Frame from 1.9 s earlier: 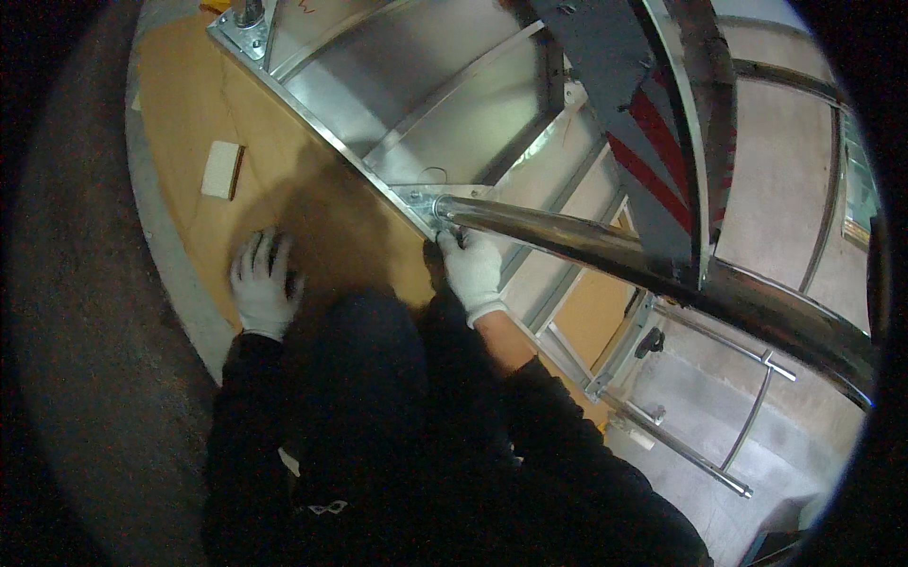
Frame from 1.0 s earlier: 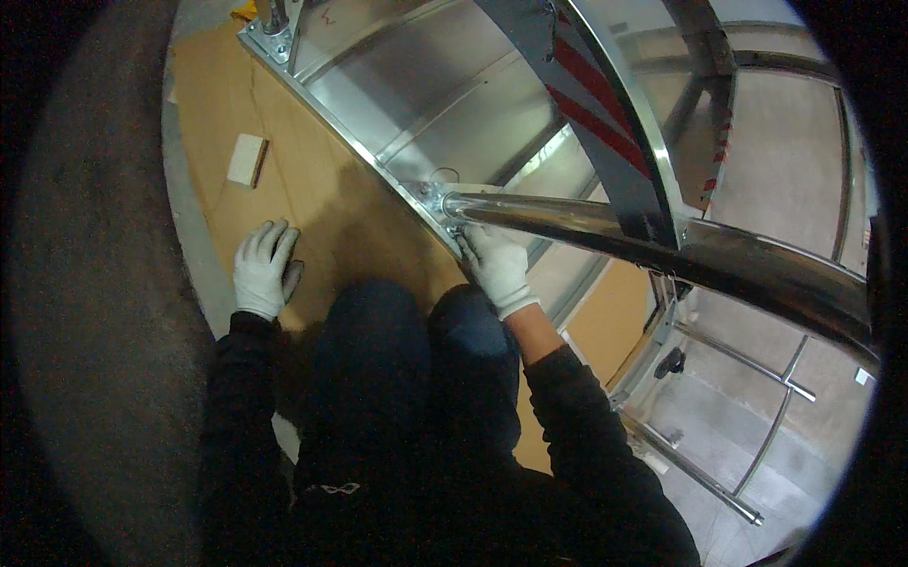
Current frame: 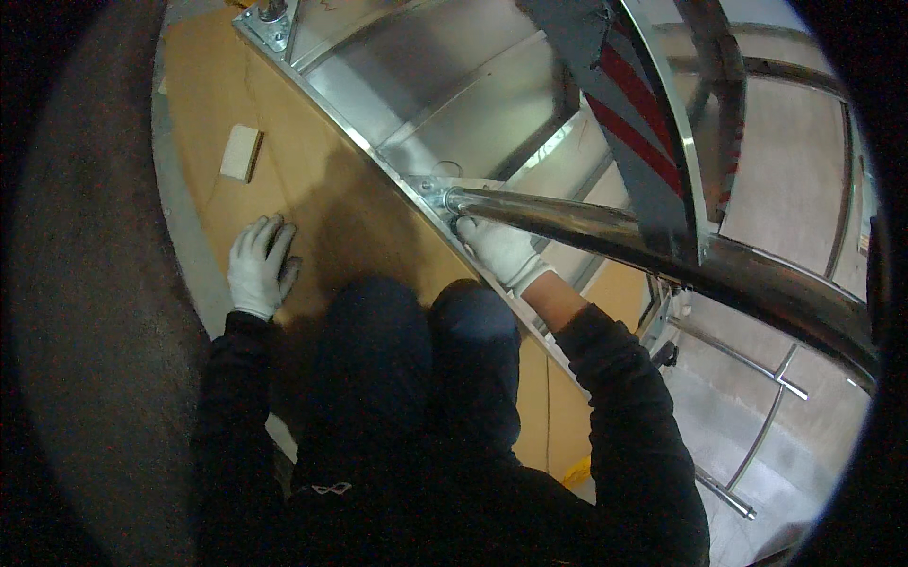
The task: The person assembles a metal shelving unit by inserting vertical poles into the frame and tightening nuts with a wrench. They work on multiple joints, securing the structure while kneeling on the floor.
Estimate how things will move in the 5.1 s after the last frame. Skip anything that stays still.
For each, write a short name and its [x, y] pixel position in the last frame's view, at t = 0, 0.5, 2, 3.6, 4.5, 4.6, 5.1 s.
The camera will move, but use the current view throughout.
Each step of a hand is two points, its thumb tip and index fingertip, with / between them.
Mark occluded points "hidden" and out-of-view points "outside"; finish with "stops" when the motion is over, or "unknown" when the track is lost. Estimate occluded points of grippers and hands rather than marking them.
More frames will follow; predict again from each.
small silver L-shaped wrench: [463, 238] [460, 240] hidden hidden [392, 186] hidden hidden
left hand: [287, 261]/[287, 228] [288, 260]/[288, 228] [463, 255]/[453, 251] [430, 239]/[420, 225] [402, 191]/[385, 190] [395, 182]/[376, 181] [391, 186]/[369, 187]
right hand: [469, 233]/[469, 226] [458, 237]/[466, 233] [444, 215]/[451, 217] [518, 232]/[529, 239] stops

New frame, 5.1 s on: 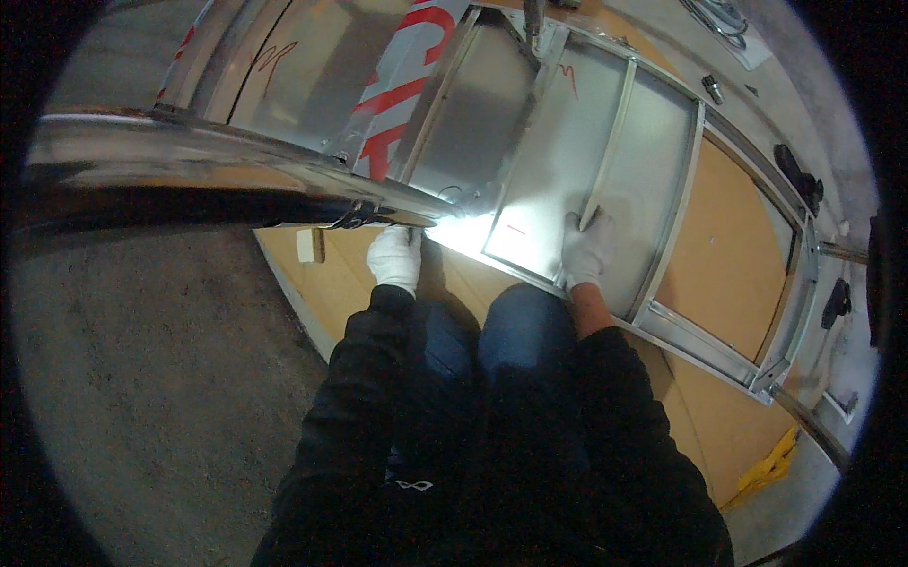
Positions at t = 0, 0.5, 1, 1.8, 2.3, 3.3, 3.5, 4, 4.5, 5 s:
left hand: [419, 228]/[407, 235] [416, 230]/[408, 232] [417, 219]/[409, 208] [408, 219]/[405, 210] [407, 222]/[395, 213] [411, 212]/[403, 205] [401, 217]/[395, 207] [404, 213]/[395, 208] [408, 208]/[404, 198] [400, 223]/[396, 207]
right hand: [573, 216]/[592, 212] [574, 216]/[596, 211] [573, 217]/[595, 211] [571, 218]/[593, 214] [571, 216]/[595, 212] [572, 216]/[584, 218] [572, 217]/[585, 217] [574, 218]/[593, 217] [576, 231]/[593, 219] [631, 272]/[653, 271]

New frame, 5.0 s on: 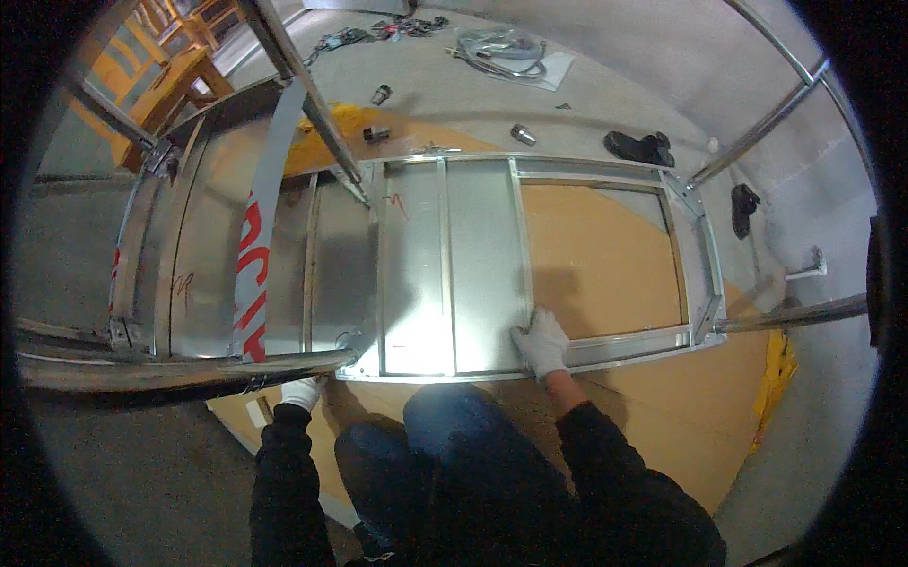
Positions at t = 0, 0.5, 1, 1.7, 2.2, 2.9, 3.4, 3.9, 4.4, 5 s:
small silver L-shaped wrench: hidden hidden hidden [388, 444] [418, 487] [467, 433] [467, 430] [459, 420] [468, 417] [469, 418]
left hand: [323, 375]/[315, 362] [275, 350]/[282, 340] [254, 359]/[256, 343] [397, 464]/[418, 474] [400, 498]/[429, 515] [176, 352]/[195, 339] [186, 348]/[197, 334] [194, 348]/[200, 339] [193, 353]/[206, 344] [206, 356]/[216, 347]
right hand: [518, 329]/[539, 317] [521, 319]/[535, 313] [531, 312]/[544, 307] [410, 443]/[391, 434] [408, 460]/[399, 460] [443, 410]/[439, 410] [447, 411]/[444, 416] [443, 405]/[442, 411] [449, 399]/[448, 406] [451, 405]/[449, 405]

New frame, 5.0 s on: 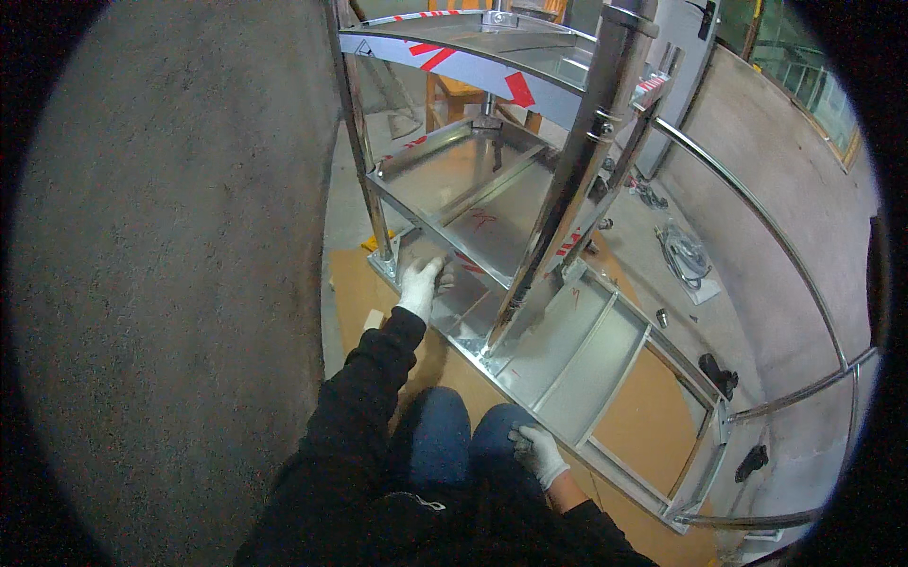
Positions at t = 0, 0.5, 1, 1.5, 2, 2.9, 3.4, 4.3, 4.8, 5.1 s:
small silver L-shaped wrench: [522, 445] [519, 435] [437, 344] hidden hidden hidden hidden hidden hidden hidden
left hand: [438, 261]/[443, 263] [399, 332]/[402, 333] [359, 177]/[346, 172] [340, 107]/[332, 102] [478, 129]/[548, 105] [370, 114]/[385, 108] [411, 124]/[442, 109] [473, 157]/[507, 142] [520, 161]/[548, 143] [508, 174]/[532, 159]
right hand: [522, 428]/[516, 429] [515, 419]/[510, 422] [436, 345]/[434, 350] [572, 389]/[572, 388] [626, 293]/[617, 301] [637, 426]/[635, 429] [593, 495]/[594, 496] [674, 456]/[667, 466] [722, 282]/[715, 297] [748, 181]/[745, 182]

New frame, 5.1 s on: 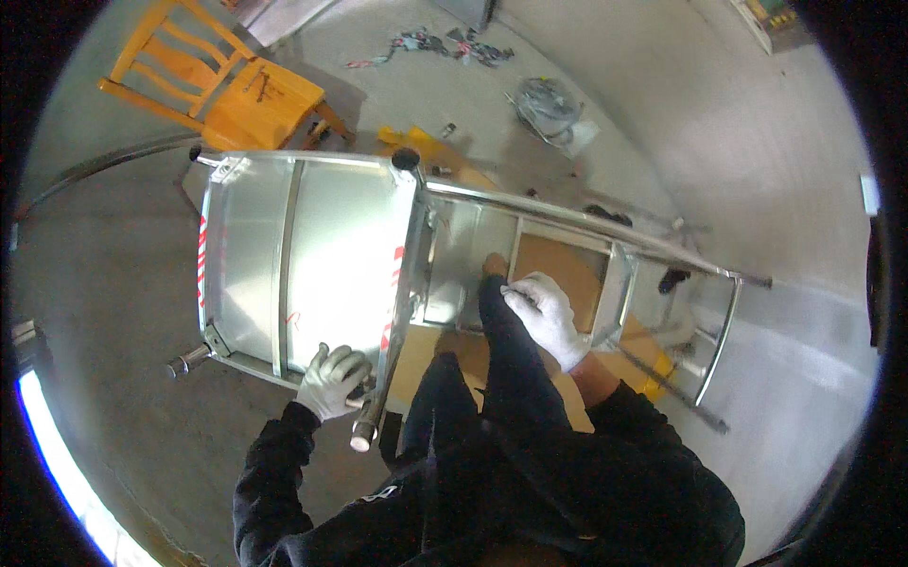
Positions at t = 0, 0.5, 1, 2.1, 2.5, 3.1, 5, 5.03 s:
left hand: [364, 398]/[363, 370] [354, 413]/[359, 386] [363, 341]/[355, 311] [368, 259]/[352, 251] [386, 260]/[364, 247] [372, 256]/[354, 242] [369, 230]/[359, 223] [369, 230]/[359, 223]
right hand: [511, 295]/[511, 290] [455, 187]/[448, 181] [428, 180]/[425, 176] [431, 193]/[419, 184] [422, 170]/[419, 183] [433, 190]/[422, 176] [428, 192]/[423, 184] [428, 191]/[422, 186]

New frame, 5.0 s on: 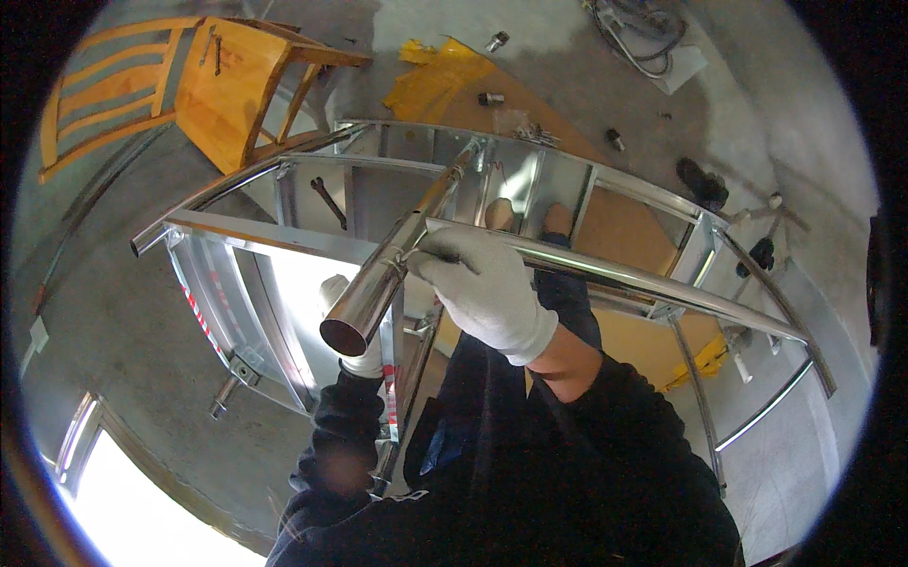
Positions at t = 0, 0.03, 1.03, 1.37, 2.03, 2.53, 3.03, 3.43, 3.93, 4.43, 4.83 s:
small silver L-shaped wrench: [426, 257] [427, 258] [421, 284] [421, 279] [414, 254] [426, 252] [416, 260] [399, 267] [389, 259] [387, 233] [385, 213]
right hand: [428, 278]/[418, 266] [426, 278]/[418, 267] [420, 310]/[411, 287] [423, 287]/[417, 271] [436, 269]/[421, 256] [420, 265]/[412, 248] [416, 267]/[412, 254] [420, 255]/[409, 248] [410, 265]/[409, 247] [400, 261]/[416, 253] [391, 237]/[414, 244]

